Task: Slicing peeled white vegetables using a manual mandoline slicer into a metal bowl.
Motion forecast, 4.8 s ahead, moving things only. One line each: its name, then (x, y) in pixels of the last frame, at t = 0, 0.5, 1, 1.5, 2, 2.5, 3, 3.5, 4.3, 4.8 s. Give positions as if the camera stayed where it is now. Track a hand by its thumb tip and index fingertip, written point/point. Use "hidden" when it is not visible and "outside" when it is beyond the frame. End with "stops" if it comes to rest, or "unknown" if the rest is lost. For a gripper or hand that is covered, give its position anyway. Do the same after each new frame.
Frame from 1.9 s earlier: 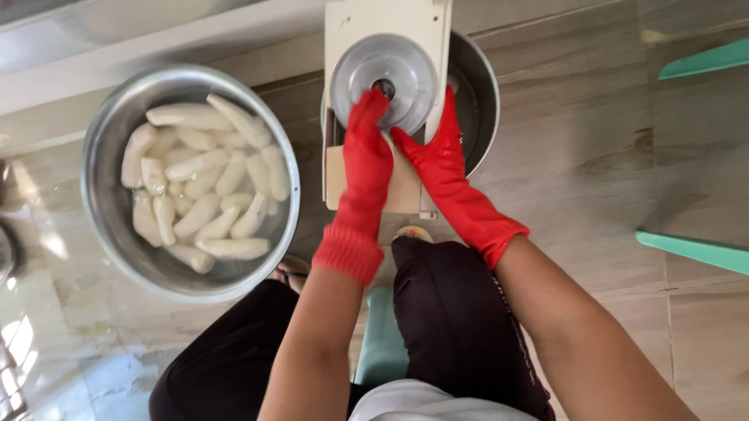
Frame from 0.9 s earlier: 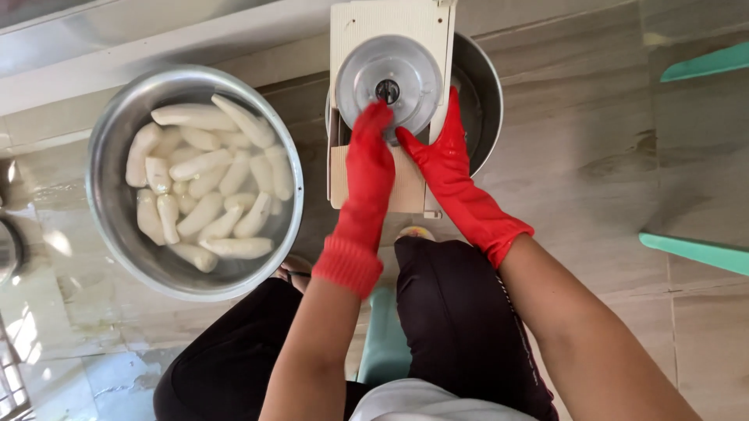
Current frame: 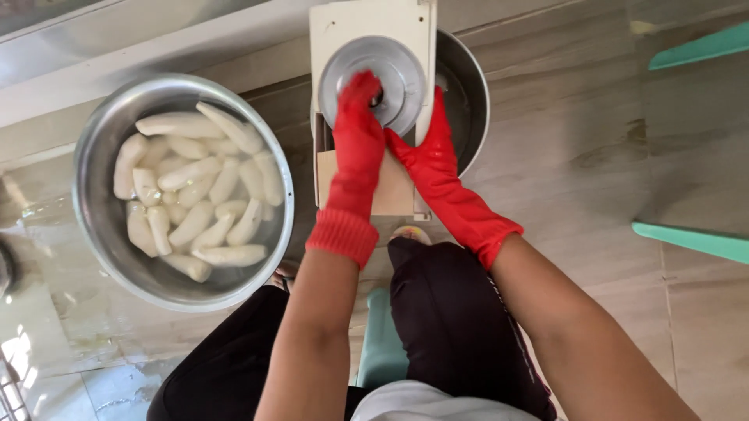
thin white vegetable slices: hidden hidden hidden hidden hidden hidden hidden (472, 99) (464, 114) (471, 120)
left hand: (367, 110)/(378, 85) (363, 150)/(381, 119) (369, 143)/(380, 116) (364, 90)/(371, 65) (356, 140)/(358, 120) (362, 136)/(363, 116) stops
right hand: (386, 121)/(441, 85) (388, 128)/(441, 85) (387, 128)/(439, 85) (386, 124)/(438, 83) (436, 100)/(434, 105) (401, 82)/(408, 87) (402, 84)/(416, 84) (459, 95)/(468, 84) (457, 115)/(469, 98) (469, 111)/(469, 108)

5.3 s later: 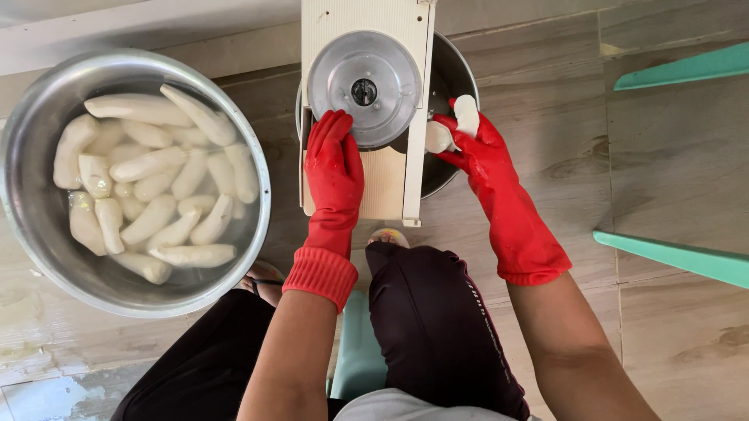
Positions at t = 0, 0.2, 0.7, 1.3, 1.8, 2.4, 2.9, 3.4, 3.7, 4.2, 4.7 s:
thin white vegetable slices: (454, 124) (438, 127) hidden hidden hidden hidden hidden hidden hidden hidden hidden
left hand: (352, 137)/(350, 118) (352, 137)/(350, 117) (322, 134)/(327, 112) (351, 137)/(335, 113) (354, 90)/(336, 64) (354, 83)/(334, 58) (359, 106)/(341, 81) (355, 146)/(340, 121) (357, 85)/(338, 62) (359, 98)/(342, 74) (358, 145)/(341, 117)
right hand: (455, 131)/(456, 107) (448, 127)/(454, 108) (381, 123)/(438, 100) (379, 130)/(433, 98) (385, 133)/(433, 95) (376, 124)/(436, 88) (382, 129)/(438, 96) (379, 131)/(436, 95) (384, 129)/(441, 93) (379, 128)/(436, 87) (379, 130)/(435, 90)

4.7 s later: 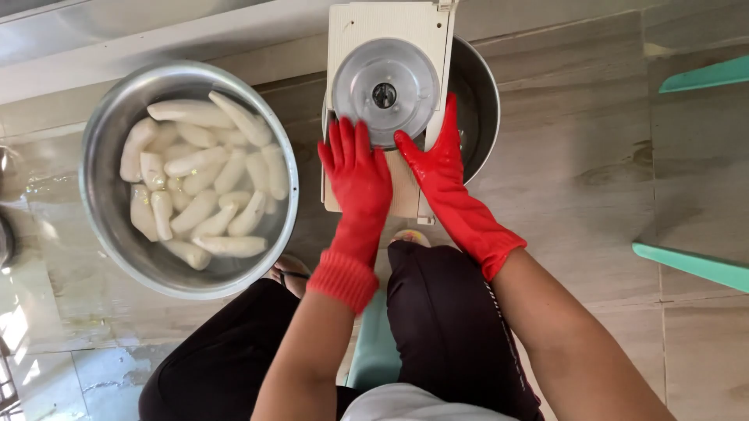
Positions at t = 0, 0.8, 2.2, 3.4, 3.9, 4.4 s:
left hand: (376, 146)/(361, 120) (379, 92)/(359, 68) (384, 84)/(362, 56) (381, 96)/(359, 70) (389, 95)/(360, 62) (390, 140)/(365, 110)

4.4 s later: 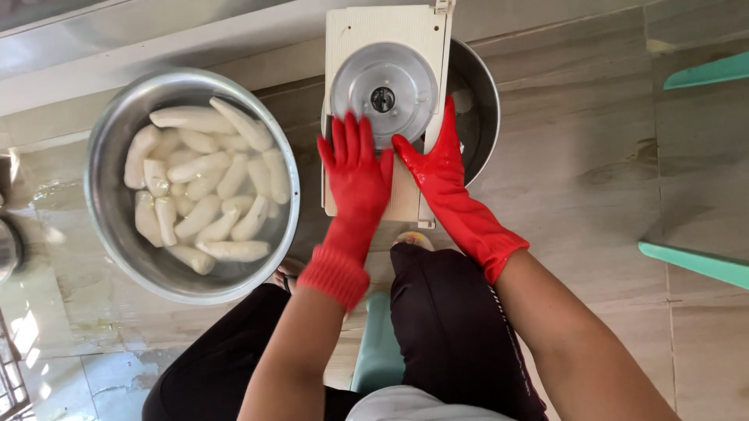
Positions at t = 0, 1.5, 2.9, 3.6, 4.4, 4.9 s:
left hand: (387, 146)/(362, 117) (386, 96)/(358, 65) (379, 90)/(349, 62) (372, 90)/(345, 59) (377, 84)/(354, 55) (377, 103)/(352, 71)

